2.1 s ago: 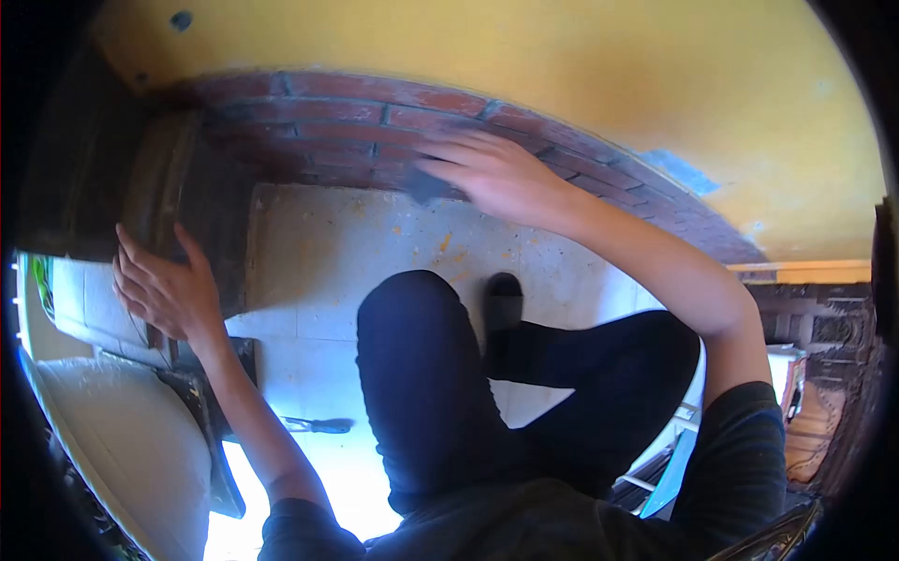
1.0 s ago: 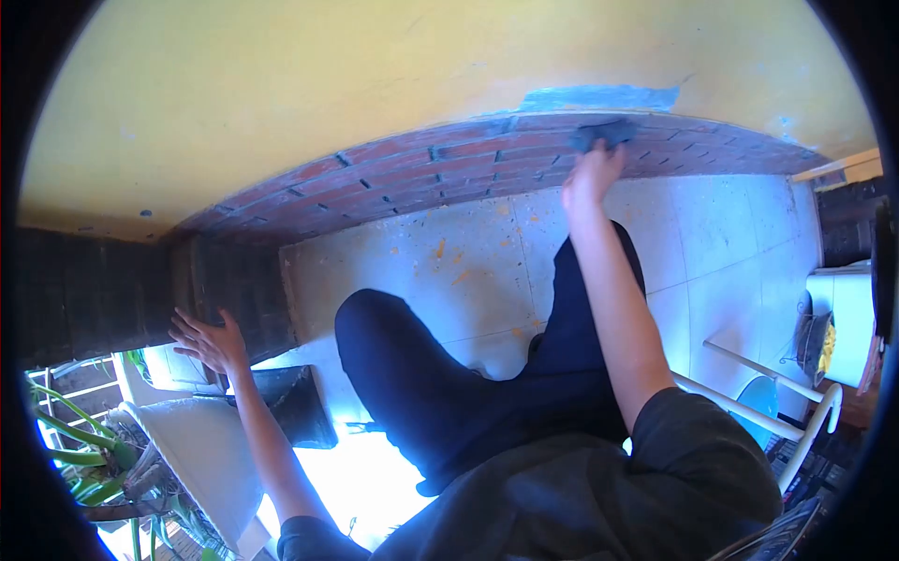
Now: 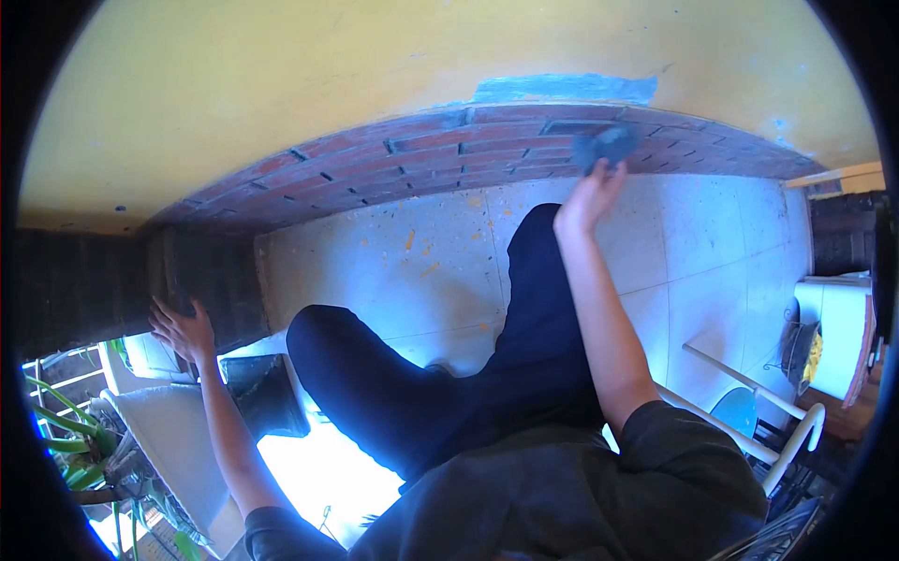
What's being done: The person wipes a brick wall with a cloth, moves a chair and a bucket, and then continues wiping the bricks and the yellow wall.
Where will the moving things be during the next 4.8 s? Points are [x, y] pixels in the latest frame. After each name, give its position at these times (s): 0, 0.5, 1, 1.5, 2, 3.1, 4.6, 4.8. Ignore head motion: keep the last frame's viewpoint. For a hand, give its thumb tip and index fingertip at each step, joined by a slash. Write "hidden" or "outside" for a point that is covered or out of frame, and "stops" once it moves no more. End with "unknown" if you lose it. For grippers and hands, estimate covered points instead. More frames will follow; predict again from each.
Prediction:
dark gray cloth: [605, 146] [415, 142] [578, 155] [453, 142] [400, 219] [544, 153] [520, 157] [485, 160]
left hand: [187, 297]/[153, 295] [190, 297]/[156, 293] [189, 289]/[157, 290] [395, 207]/[378, 189] [387, 203]/[389, 205] [538, 149]/[532, 159] [368, 188]/[365, 184] [373, 186]/[368, 180]
right hand: [603, 161]/[612, 154] [406, 180]/[403, 141] [575, 163]/[578, 151] [432, 168]/[433, 157] [413, 198]/[413, 204] [562, 149]/[555, 148] [528, 142]/[535, 137] [490, 142]/[502, 135]

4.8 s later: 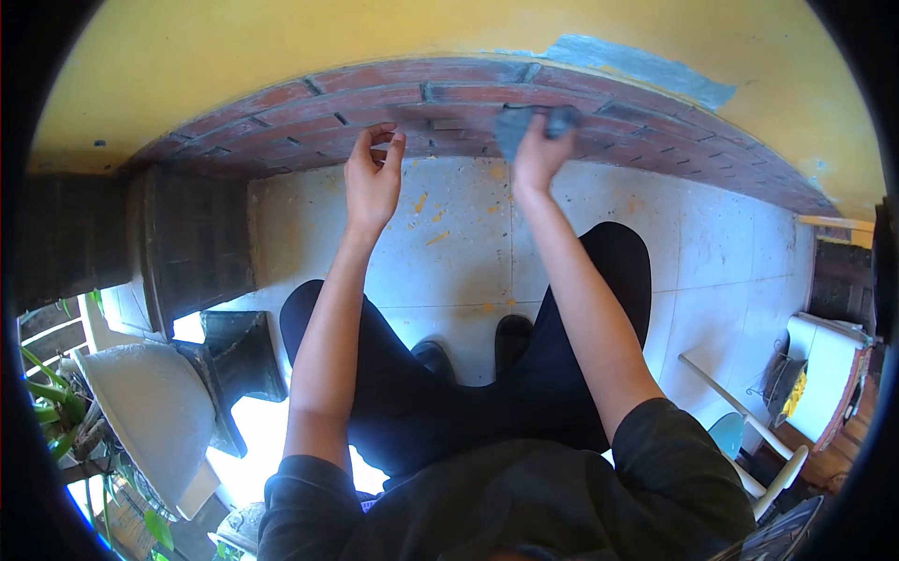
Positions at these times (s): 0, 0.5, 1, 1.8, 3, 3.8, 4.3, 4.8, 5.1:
dark gray cloth: [531, 128] [501, 163] [593, 115] [462, 151] [412, 185] [396, 113] [359, 177] [356, 141] [234, 136]
left hand: [399, 135]/[393, 128] [381, 143]/[376, 136] [381, 131]/[377, 125] [310, 155]/[316, 152] [398, 177]/[405, 178] [365, 103]/[369, 100] [347, 169]/[347, 174] [341, 132]/[341, 135] [236, 137]/[251, 142]
right hand: [541, 109]/[553, 105] [515, 152]/[512, 142] [625, 122]/[611, 108] [475, 141]/[467, 132] [433, 178]/[435, 172] [460, 151]/[454, 154] [465, 159]/[457, 161] [453, 159]/[447, 166] [427, 165]/[422, 174]

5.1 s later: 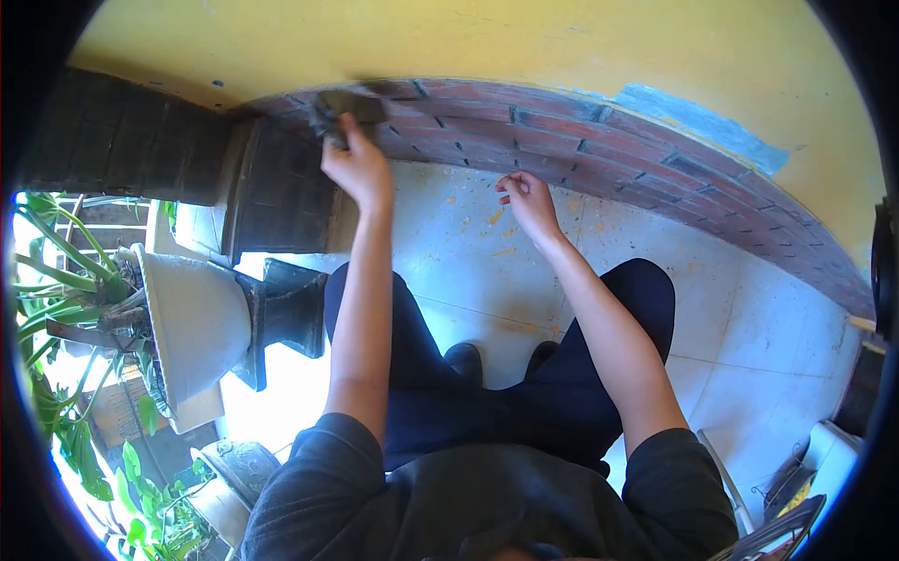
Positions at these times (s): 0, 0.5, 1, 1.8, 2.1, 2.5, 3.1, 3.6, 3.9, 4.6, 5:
dark gray cloth: [346, 112] [473, 117] [387, 143] [395, 157] [477, 153] [448, 174] [503, 172] [460, 167] [552, 193] [733, 222] [805, 221]
left hand: [347, 113]/[358, 120] [480, 129]/[476, 127] [397, 144]/[391, 143] [403, 153]/[398, 152] [484, 157]/[479, 154] [444, 172]/[440, 172] [505, 171]/[500, 169] [459, 162]/[458, 170] [547, 181]/[546, 183] [611, 193]/[631, 186] [603, 134]/[632, 118]
right hand: [505, 179]/[499, 186] [507, 199]/[505, 203] [499, 236]/[508, 235] [493, 260]/[506, 256] [506, 271]/[516, 264] [493, 270]/[505, 263] [498, 275]/[510, 267] [501, 275]/[511, 271] [556, 226]/[566, 230] [732, 218]/[734, 214] [795, 219]/[811, 224]

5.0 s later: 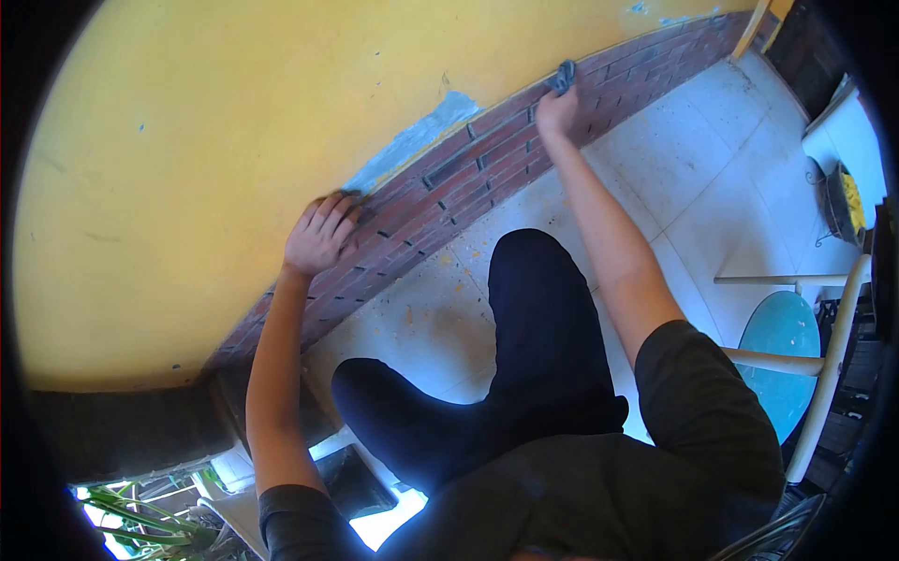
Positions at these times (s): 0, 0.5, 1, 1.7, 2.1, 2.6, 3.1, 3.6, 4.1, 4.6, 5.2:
dark gray cloth: [563, 79] [419, 209] [509, 106] [589, 101] [425, 187] [559, 117] [410, 225] [509, 155] [460, 187] stops
right hand: [554, 89]/[570, 73] [417, 219]/[419, 210] [503, 114]/[509, 98] [587, 103]/[584, 101] [424, 199]/[420, 188] [556, 116]/[552, 112] [413, 228]/[409, 224] [507, 155]/[505, 151] [457, 193]/[457, 188] stops

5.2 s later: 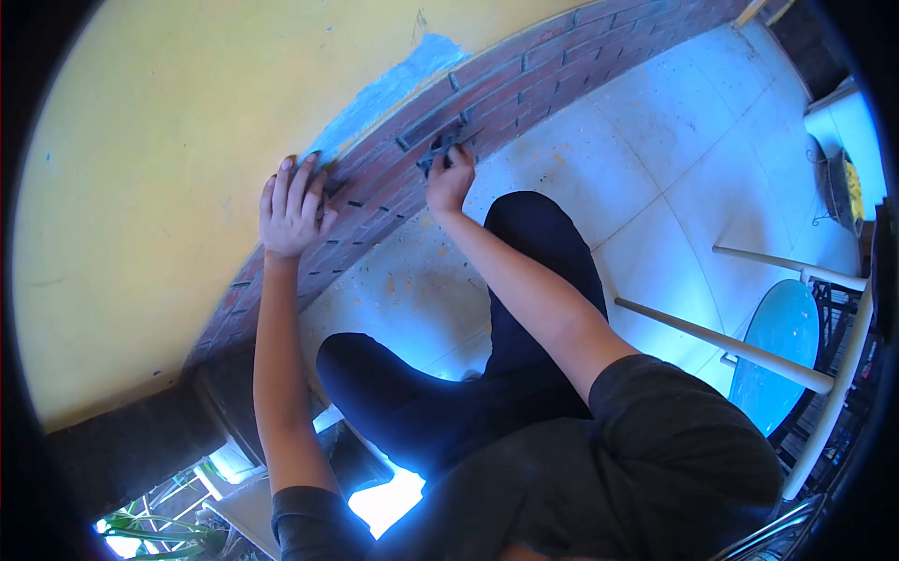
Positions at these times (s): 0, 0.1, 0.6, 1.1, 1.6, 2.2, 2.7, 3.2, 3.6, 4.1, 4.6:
dark gray cloth: [440, 150] [420, 158] [429, 160] [409, 168] [451, 98] [440, 106] [317, 209] [468, 102] [380, 154] [448, 115] [424, 124]
left hand: [325, 195]/[319, 172] [325, 194]/[319, 171] [326, 195]/[320, 172] [330, 197]/[319, 172] [330, 196]/[318, 171] [292, 249]/[267, 248] [285, 246]/[268, 260] [286, 255]/[264, 262] stops
right hand: [438, 156]/[441, 144] [420, 170]/[421, 157] [434, 156]/[440, 152] [411, 169]/[418, 159] [438, 108]/[451, 97] [437, 113]/[445, 101] [328, 224]/[320, 207] [464, 106]/[480, 98] [376, 162]/[382, 145] [442, 114]/[464, 95] [423, 131]/[431, 117]

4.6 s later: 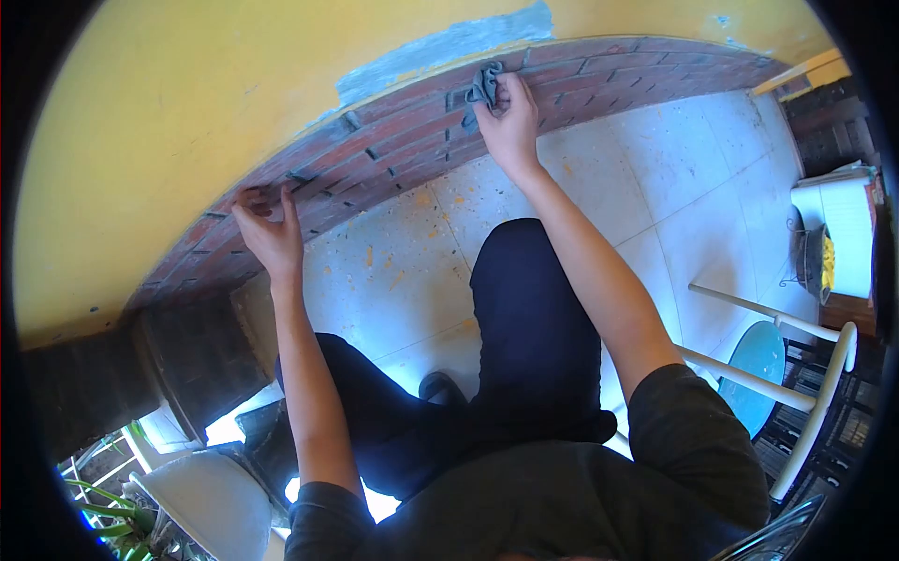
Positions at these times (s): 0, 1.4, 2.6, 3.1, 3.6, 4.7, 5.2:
dark gray cloth: [485, 88] [576, 100] [463, 145] [540, 127] [445, 166] [544, 134] [432, 177]
left hand: [287, 188]/[258, 191] [373, 143]/[300, 164] [364, 169]/[295, 163] [363, 168]/[295, 162] [365, 168]/[296, 162] [440, 218]/[441, 188] [450, 217]/[446, 197]
right hand: [482, 95]/[495, 84] [575, 95]/[592, 92] [452, 157]/[465, 142] [542, 126]/[544, 119] [449, 167]/[451, 157] [540, 135]/[553, 131] [432, 180]/[437, 166]

